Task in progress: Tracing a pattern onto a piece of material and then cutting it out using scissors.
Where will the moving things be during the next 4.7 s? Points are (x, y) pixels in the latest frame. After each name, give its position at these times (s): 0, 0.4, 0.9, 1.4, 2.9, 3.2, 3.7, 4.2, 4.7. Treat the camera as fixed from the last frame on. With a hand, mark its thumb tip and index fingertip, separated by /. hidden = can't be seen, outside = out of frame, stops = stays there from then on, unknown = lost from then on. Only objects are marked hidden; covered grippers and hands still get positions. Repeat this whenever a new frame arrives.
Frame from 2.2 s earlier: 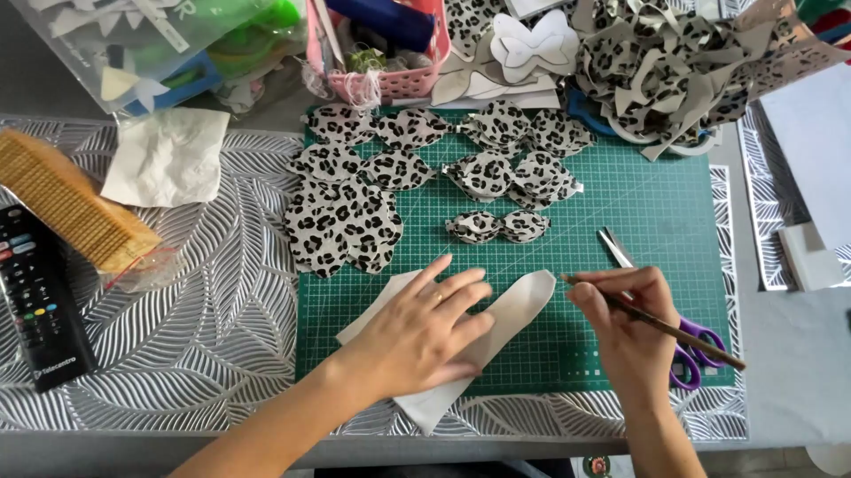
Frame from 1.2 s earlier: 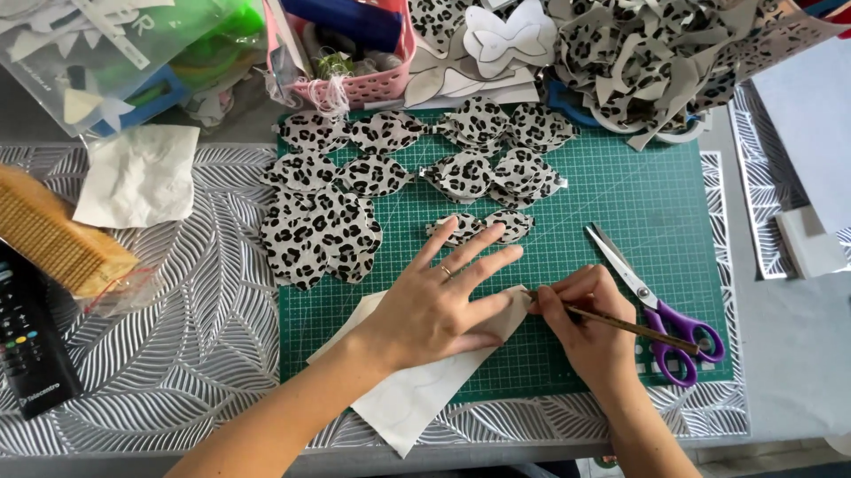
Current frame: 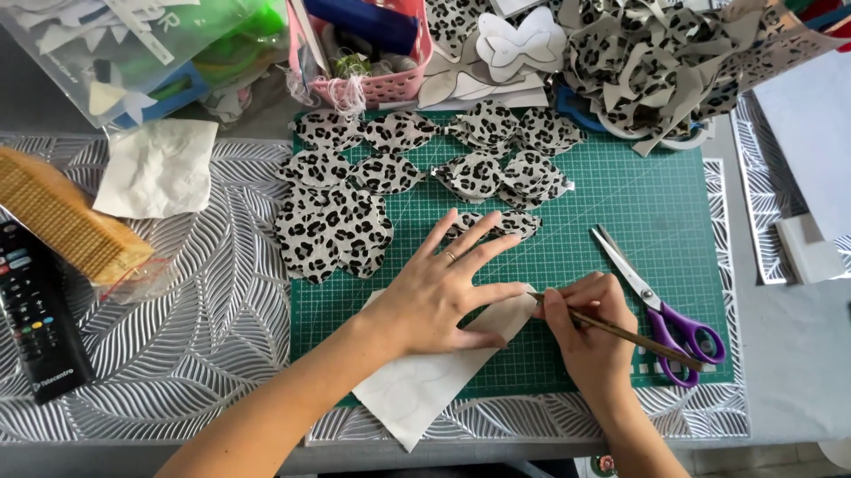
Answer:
brown pencil: (618, 332) (611, 329) (604, 331) (599, 332) (579, 339) (577, 340) (580, 342) (583, 333) (595, 328)
left hand: (506, 347)/(527, 288) (493, 358)/(529, 286) (491, 359)/(528, 285) (490, 356)/(528, 285) (492, 355)/(523, 286) (494, 355)/(521, 284) (493, 356)/(520, 286) (490, 357)/(524, 285) (492, 363)/(505, 293)
right hand: (553, 295)/(568, 308) (548, 292)/(564, 306) (540, 294)/(556, 306) (535, 294)/(550, 305) (514, 311)/(530, 316) (513, 316)/(531, 323) (512, 322)/(533, 332) (518, 308)/(532, 312) (527, 298)/(544, 307)

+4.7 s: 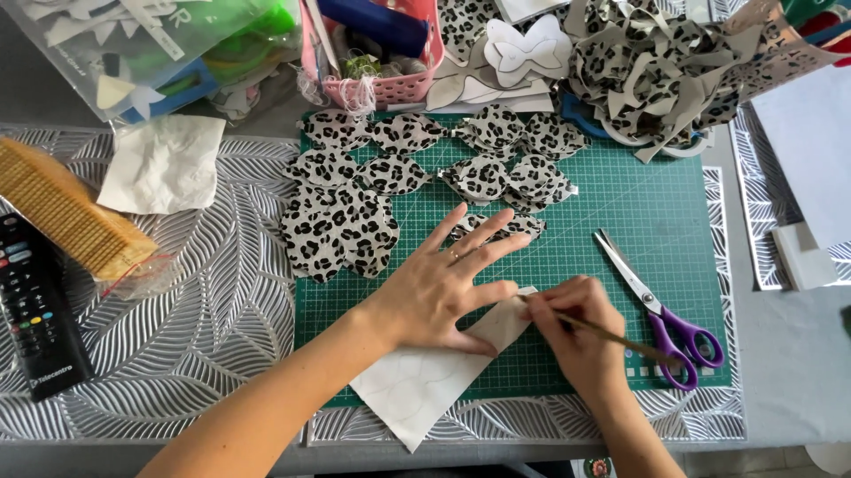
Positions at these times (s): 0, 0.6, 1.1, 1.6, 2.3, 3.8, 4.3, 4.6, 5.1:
brown pencil: (600, 331) (599, 332) (628, 335) (625, 336) (628, 341) (621, 348) (622, 348) (621, 351) (612, 357)
left hand: (496, 365)/(510, 295) (497, 356)/(499, 311) (500, 358)/(529, 315) (502, 360)/(534, 313) (498, 365)/(535, 308) (497, 370)/(540, 298) stops
right hand: (532, 300)/(549, 310) (534, 299)/(550, 310) (562, 299)/(580, 313) (560, 303)/(579, 316) (563, 306)/(581, 319) (556, 310)/(574, 323) (557, 311)/(573, 325) (556, 312)/(572, 327) (543, 325)/(564, 342)

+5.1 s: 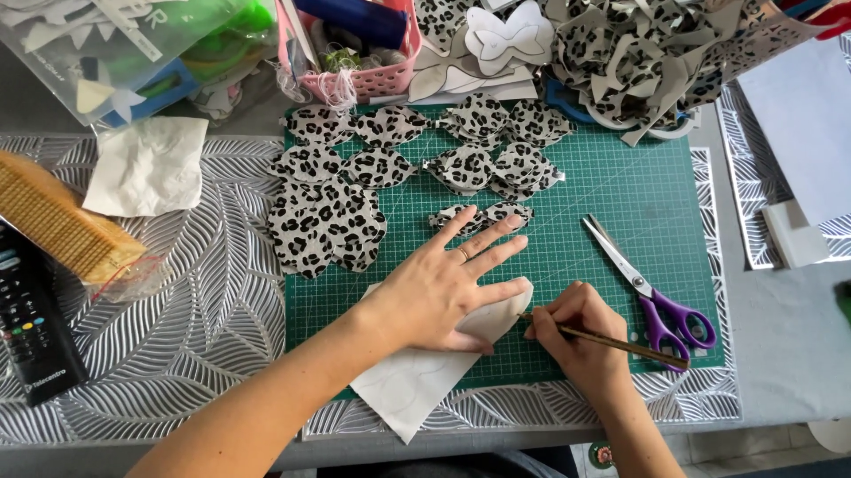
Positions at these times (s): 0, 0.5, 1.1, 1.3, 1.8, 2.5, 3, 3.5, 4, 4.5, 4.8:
brown pencil: (604, 340) (589, 349) (584, 350) (591, 347) (597, 343) (609, 341) (597, 344) (586, 348) (580, 351) (580, 351) (596, 359)
left hand: (491, 357)/(531, 284) (485, 353)/(529, 285) (491, 354)/(530, 285) (492, 356)/(531, 283) (490, 356)/(528, 283) (490, 356)/(530, 284) (490, 357)/(528, 283) (493, 357)/(530, 283) (494, 355)/(529, 283) (494, 356)/(529, 284) (471, 366)/(519, 290)
right hand: (535, 311)/(555, 327) (518, 322)/(539, 334) (515, 321)/(536, 332) (524, 317)/(545, 333) (529, 317)/(551, 328) (542, 307)/(563, 324) (531, 314)/(551, 329) (517, 316)/(538, 331) (513, 320)/(536, 333) (513, 320)/(533, 334) (528, 325)/(548, 337)

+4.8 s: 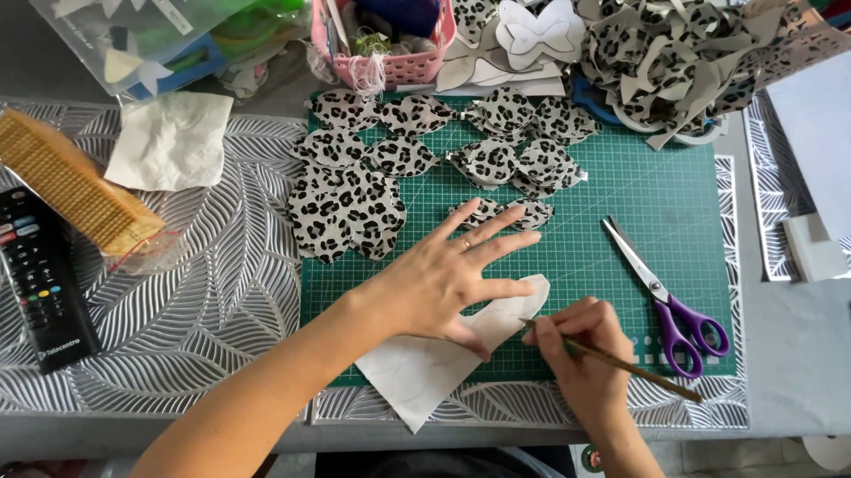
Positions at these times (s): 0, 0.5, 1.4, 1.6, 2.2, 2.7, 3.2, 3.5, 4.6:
brown pencil: (612, 360) (592, 358) (590, 372) (586, 373) (629, 319) (598, 339) (592, 344) (594, 345) (564, 377)
leopard-print fabric piece with white backing: (425, 358) (425, 360) (424, 362) (422, 362) (426, 373) (403, 302) (399, 297) (398, 298) (454, 352)
left hand: (483, 360)/(536, 287) (473, 373)/(529, 302) (466, 360)/(528, 301) (470, 362)/(530, 301) (484, 359)/(524, 291) (479, 368)/(505, 331) (467, 348)/(501, 328) (469, 347)/(503, 326) (469, 382)/(497, 324)
right hand: (543, 322)/(563, 335) (527, 322)/(548, 334) (520, 336)/(540, 354) (515, 340)/(537, 355) (560, 316)/(574, 309) (528, 318)/(551, 326) (524, 318)/(546, 330) (523, 324)/(545, 338) (495, 350)/(517, 362)

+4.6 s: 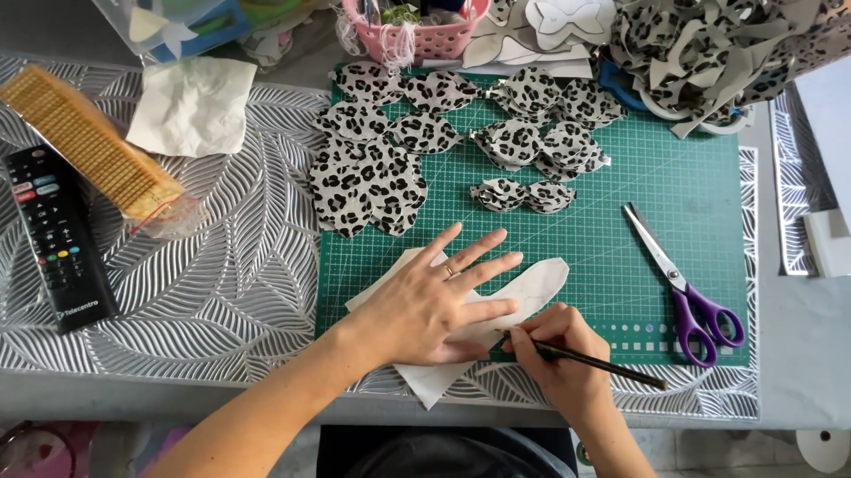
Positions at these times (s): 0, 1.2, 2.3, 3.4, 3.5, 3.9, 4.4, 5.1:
brown pencil: (585, 360) (602, 351) (583, 359) (671, 261) (659, 274) (661, 302) stops
purple-handled scissors: (679, 284) (679, 284) (679, 284) (679, 284) (679, 284) (679, 284) (714, 297) (572, 305)
leopard-print fabric piece with white backing: (473, 332) (479, 330) (474, 331) (451, 336) (451, 336) (451, 336) (465, 324) (485, 375)
left hand: (488, 361)/(519, 305) (487, 360)/(520, 304) (487, 358)/(520, 305) (435, 344)/(429, 283) (391, 354)/(377, 308) (351, 391)/(328, 341) (437, 323)/(411, 271) (483, 376)/(486, 308)
right hand: (516, 331)/(537, 344) (533, 322)/(559, 339) (517, 330)/(542, 343) (631, 308)/(633, 285) (638, 320)/(650, 296) (737, 364)/(734, 337) (722, 372)/(758, 307) (534, 372)/(565, 362)

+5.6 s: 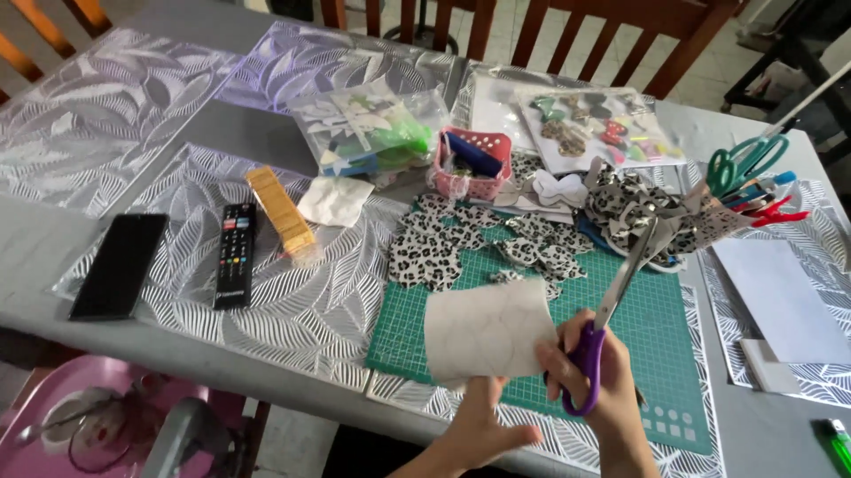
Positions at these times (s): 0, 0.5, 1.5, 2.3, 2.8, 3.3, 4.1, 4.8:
purple-handled scissors: (600, 323) (574, 334) (572, 403) (527, 399) (529, 398) (531, 399) stops
leopard-print fabric piece with white backing: (488, 332) (525, 389) (448, 314) (462, 323) (464, 323) (465, 324) (470, 360) (468, 361)
left hand: (537, 429)/(525, 341) (480, 352)/(487, 363) (493, 338)/(479, 304) (511, 342)/(512, 363) (512, 343)/(510, 322) (512, 348)/(503, 320) (522, 361)/(536, 361) (521, 403)/(517, 372)
right hand: (539, 351)/(564, 351) (535, 367)/(546, 364) (542, 446)/(530, 432) (497, 450)/(496, 426) (498, 447)/(503, 430) (502, 450)/(509, 435) (513, 450)/(495, 422) (511, 448)/(491, 429)

